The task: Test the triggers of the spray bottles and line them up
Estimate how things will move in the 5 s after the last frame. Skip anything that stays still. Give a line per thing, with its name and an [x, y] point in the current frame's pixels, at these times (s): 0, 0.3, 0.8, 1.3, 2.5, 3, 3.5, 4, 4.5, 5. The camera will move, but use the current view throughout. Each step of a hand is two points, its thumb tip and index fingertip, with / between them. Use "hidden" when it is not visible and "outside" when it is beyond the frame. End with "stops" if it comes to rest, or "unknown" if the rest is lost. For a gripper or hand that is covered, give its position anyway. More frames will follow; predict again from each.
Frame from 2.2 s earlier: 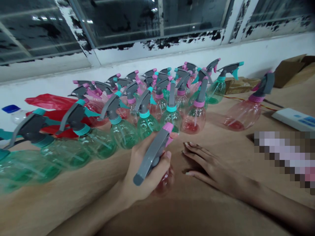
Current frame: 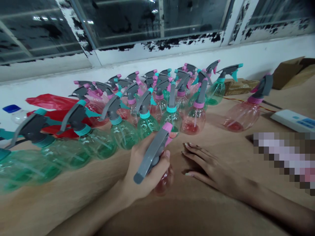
pink spray bottle with grey trigger head: [160, 164] [160, 165] [160, 163] [160, 163] [234, 135] [228, 114] [219, 105] [220, 108] stops
pink spray bottle with grey trigger head: [248, 109] [248, 109] [248, 109] [248, 109] [248, 109] [248, 109] [248, 109] [244, 105] [236, 106] [256, 119]
left hand: [166, 153]/[172, 154] [167, 153]/[175, 147] [167, 150]/[174, 144] [166, 151]/[172, 147] [255, 124]/[243, 109] [215, 147]/[211, 135] [212, 150]/[215, 147] [213, 150]/[218, 146] [215, 161]/[219, 155] [215, 168]/[214, 159]
right hand: [190, 173]/[184, 152] [189, 173]/[183, 152] [190, 172]/[183, 152] [190, 173]/[184, 152] [221, 161]/[224, 136] [223, 127]/[230, 107] [217, 116]/[221, 104] [251, 112]/[247, 110] [238, 111]/[244, 100] [262, 133]/[267, 114]

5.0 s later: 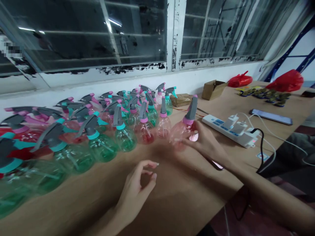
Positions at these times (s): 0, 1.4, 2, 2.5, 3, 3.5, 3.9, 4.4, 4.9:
pink spray bottle with grey trigger head: [185, 128] [103, 188] [102, 189] [99, 192] [104, 187] stops
left hand: [153, 175]/[154, 167] [96, 183]/[107, 167] [97, 184]/[112, 163] [94, 185]/[106, 178] [100, 178]/[111, 164] [101, 177]/[107, 171] [100, 178]/[106, 174] [100, 177]/[108, 172] [100, 177]/[111, 167]
right hand: [180, 140]/[184, 126] [116, 209]/[115, 171] [143, 186]/[137, 161] stops

